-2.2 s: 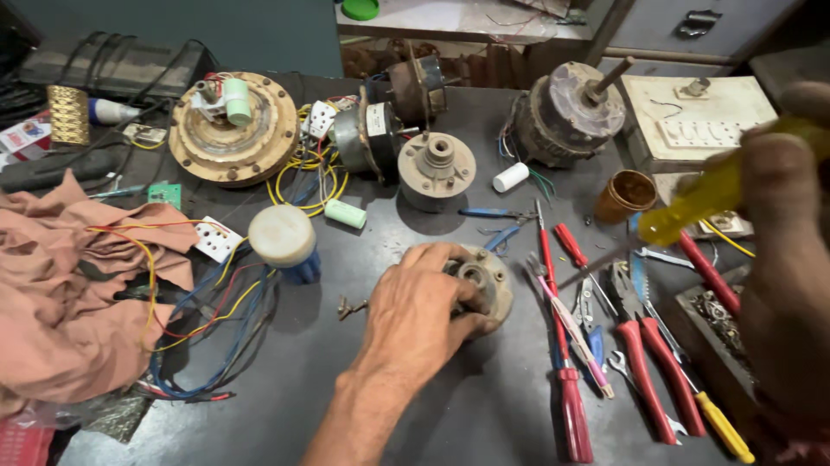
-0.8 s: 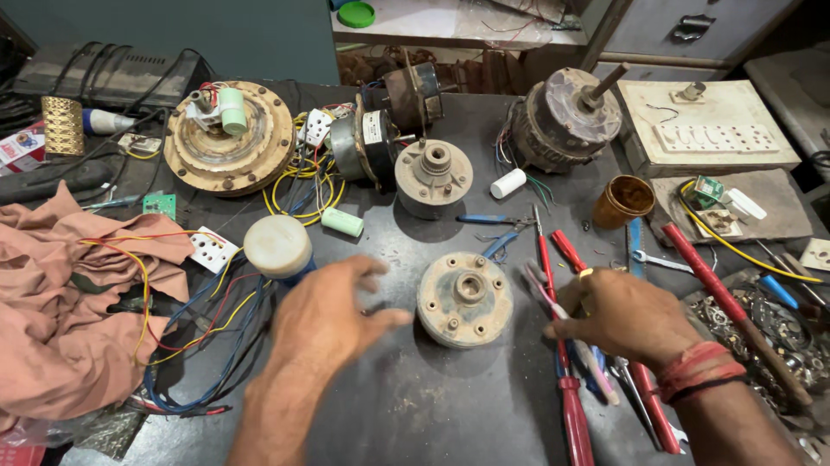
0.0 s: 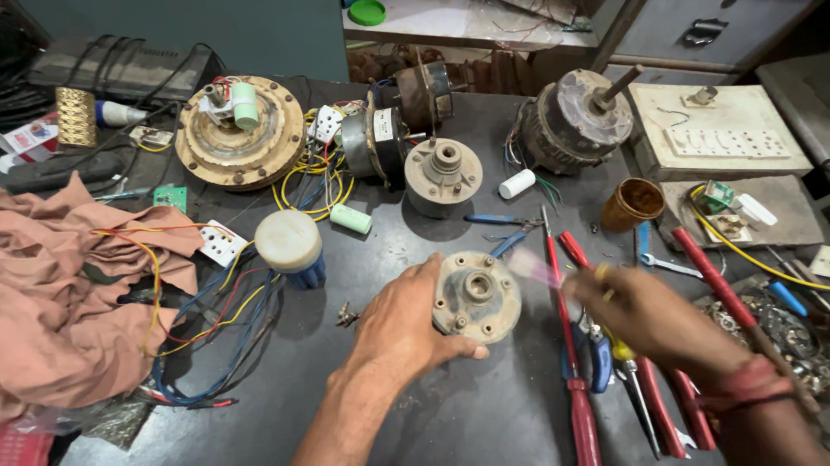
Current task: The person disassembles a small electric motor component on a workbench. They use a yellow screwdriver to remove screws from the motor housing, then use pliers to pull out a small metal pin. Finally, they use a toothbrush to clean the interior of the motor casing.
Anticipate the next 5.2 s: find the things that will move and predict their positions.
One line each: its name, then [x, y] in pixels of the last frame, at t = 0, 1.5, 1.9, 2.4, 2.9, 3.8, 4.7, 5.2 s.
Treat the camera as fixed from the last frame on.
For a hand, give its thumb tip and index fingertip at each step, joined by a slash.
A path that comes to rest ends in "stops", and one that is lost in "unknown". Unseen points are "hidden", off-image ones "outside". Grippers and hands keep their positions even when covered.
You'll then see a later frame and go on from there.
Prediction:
pink toothbrush: [571, 287] [518, 336] [523, 318] [595, 352] [573, 399] [576, 313] [595, 277] [561, 273]
round grey metal motor housing: [475, 299] [484, 290] [489, 283] [493, 290] [486, 285] [486, 293] [484, 287] [491, 290]
left hand: [480, 358]/[429, 254] [487, 345]/[432, 268] [484, 378]/[430, 251] [481, 370]/[440, 228] [485, 351]/[450, 235] [483, 360]/[451, 239] [504, 346]/[445, 234] [507, 342]/[445, 226]
right hand: [567, 302]/[568, 306] [504, 341]/[521, 346] [520, 346]/[541, 356] [583, 354]/[603, 358] [567, 384]/[560, 383] [562, 322]/[559, 313] [592, 288]/[586, 288] [565, 277]/[572, 274]

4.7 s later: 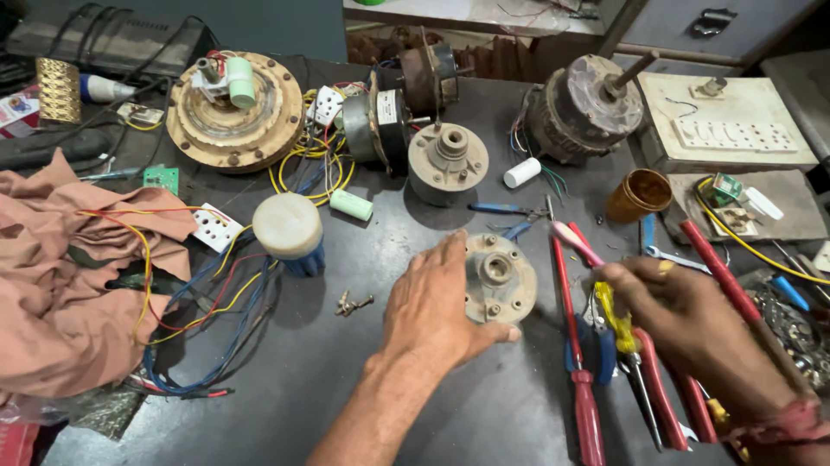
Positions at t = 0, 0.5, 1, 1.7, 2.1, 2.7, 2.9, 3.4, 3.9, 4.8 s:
pink toothbrush: [607, 273] [574, 268] [572, 280] [617, 267] [571, 262] [552, 255] [553, 257] [530, 280] [499, 325] [567, 364]
left hand: [512, 341]/[453, 226] [515, 337]/[454, 218] [511, 334]/[470, 223] [522, 344]/[469, 215] [521, 345]/[469, 209] [504, 347]/[446, 195] [504, 348]/[443, 188] [498, 346]/[424, 201] [488, 338]/[439, 216] [491, 352]/[461, 244]
right hand: [601, 285]/[593, 285] [574, 273]/[581, 270] [573, 284]/[572, 287] [594, 281]/[590, 283] [561, 269]/[559, 260] [551, 267]/[547, 252] [557, 265]/[551, 250] [547, 309]/[537, 280] [508, 360]/[503, 345] [603, 395]/[569, 347]

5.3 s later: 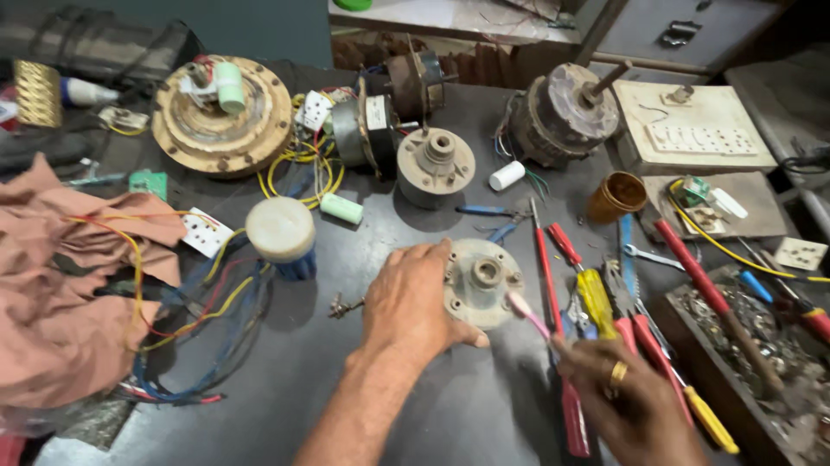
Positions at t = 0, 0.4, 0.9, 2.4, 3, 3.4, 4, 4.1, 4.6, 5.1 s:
pink toothbrush: [555, 344] [557, 336] [534, 324] [608, 311] [619, 347] stops
round grey metal motor housing: [480, 283] [479, 282] [478, 283] [484, 269] [482, 271] [495, 275] [506, 283] [507, 280] [514, 288] [493, 317]
left hand: [479, 346]/[444, 239] [477, 343]/[443, 239] [480, 340]/[443, 250] [498, 340]/[442, 204] [505, 310]/[470, 233] [515, 276]/[491, 244] [518, 267]/[492, 247] [512, 259]/[491, 245] [502, 232]/[500, 251] [480, 222]/[466, 281]
right hand: [584, 375]/[568, 345] [581, 368]/[563, 328] [531, 347]/[532, 314] [578, 339]/[577, 313] [521, 319]/[548, 227] [493, 335]/[538, 240] [480, 339]/[528, 246] [485, 336]/[533, 239] [481, 334]/[527, 247] [462, 373]/[505, 268]

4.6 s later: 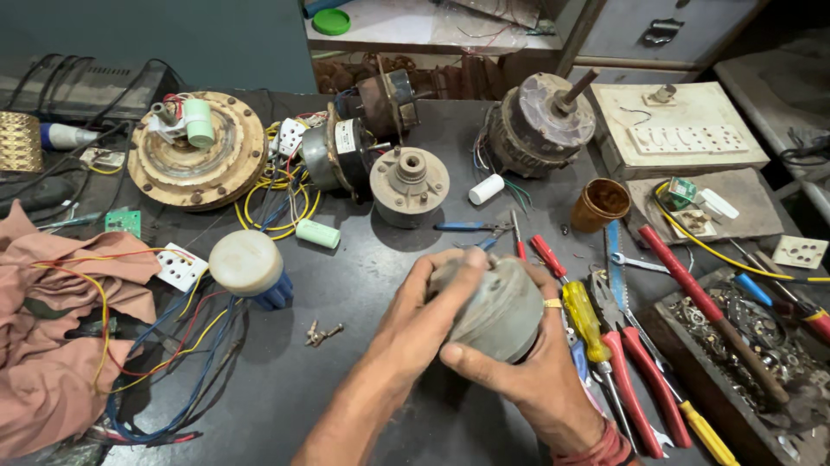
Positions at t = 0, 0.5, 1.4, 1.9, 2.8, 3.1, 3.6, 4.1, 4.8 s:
round grey metal motor housing: [486, 308] [467, 339] [462, 310] [456, 318] [455, 320] [458, 321] [474, 306] [485, 322] [478, 320]
left hand: [466, 253]/[474, 270] [445, 244]/[443, 301] [499, 359]/[434, 240] [464, 373]/[439, 233] [465, 385]/[419, 271] [462, 376]/[421, 277] [507, 367]/[437, 253] [528, 385]/[463, 264] [517, 375]/[453, 267]
right hand: [451, 359]/[502, 264] [433, 401]/[478, 287] [442, 381]/[498, 263] [445, 386]/[476, 271] [450, 338]/[458, 294] [454, 336]/[465, 294] [511, 297]/[501, 288] [550, 283]/[490, 285] [532, 278]/[468, 280]

